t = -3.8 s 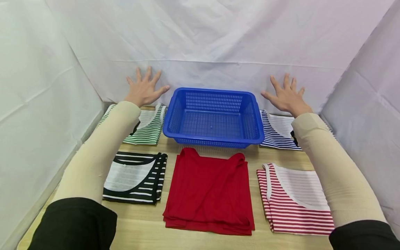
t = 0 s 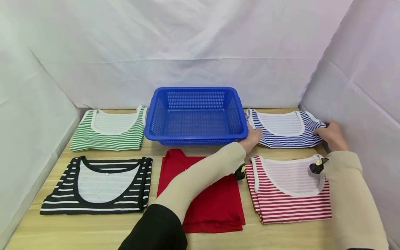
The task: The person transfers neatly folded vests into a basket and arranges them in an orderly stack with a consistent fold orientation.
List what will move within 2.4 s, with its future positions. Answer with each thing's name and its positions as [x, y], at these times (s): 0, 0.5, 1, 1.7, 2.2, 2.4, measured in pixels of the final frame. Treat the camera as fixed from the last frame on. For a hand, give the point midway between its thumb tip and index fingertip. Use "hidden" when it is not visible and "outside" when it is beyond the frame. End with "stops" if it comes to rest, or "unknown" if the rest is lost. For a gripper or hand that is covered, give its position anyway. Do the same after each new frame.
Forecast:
blue and white striped vest: [286, 130] [286, 131] [298, 128] [297, 109] [262, 95] [243, 97]

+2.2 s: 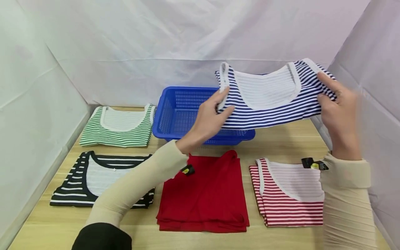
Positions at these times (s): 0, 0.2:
blue and white striped vest: [272, 97] [252, 99]
left hand: [232, 96] [216, 96]
right hand: [323, 84] [304, 86]

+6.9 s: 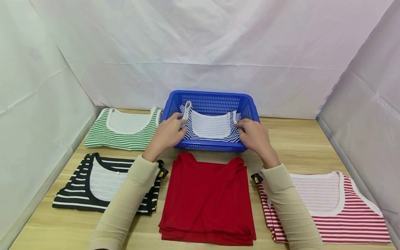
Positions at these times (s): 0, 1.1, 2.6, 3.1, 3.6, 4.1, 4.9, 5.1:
red and white striped vest: [319, 207] [319, 207] [319, 207] [319, 207] [319, 207] [314, 205] [303, 184] [303, 183]
left hand: [186, 124] [188, 125] [214, 135] [246, 169] [259, 185] [273, 187] [268, 171] [268, 171]
right hand: [239, 127] [236, 130] [258, 130] [296, 147] [344, 172] [343, 180] [329, 162] [322, 169]

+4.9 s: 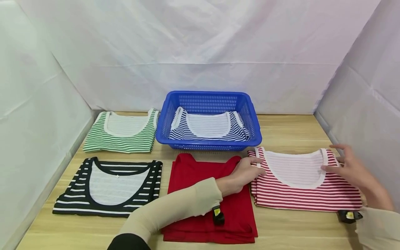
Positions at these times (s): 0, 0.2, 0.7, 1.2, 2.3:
red and white striped vest: [302, 181] [302, 179] [305, 180] [316, 175] hidden
left hand: [267, 169] [267, 168] [269, 170] [276, 166] unknown
right hand: [327, 157] [320, 165] [323, 162] [338, 152] unknown

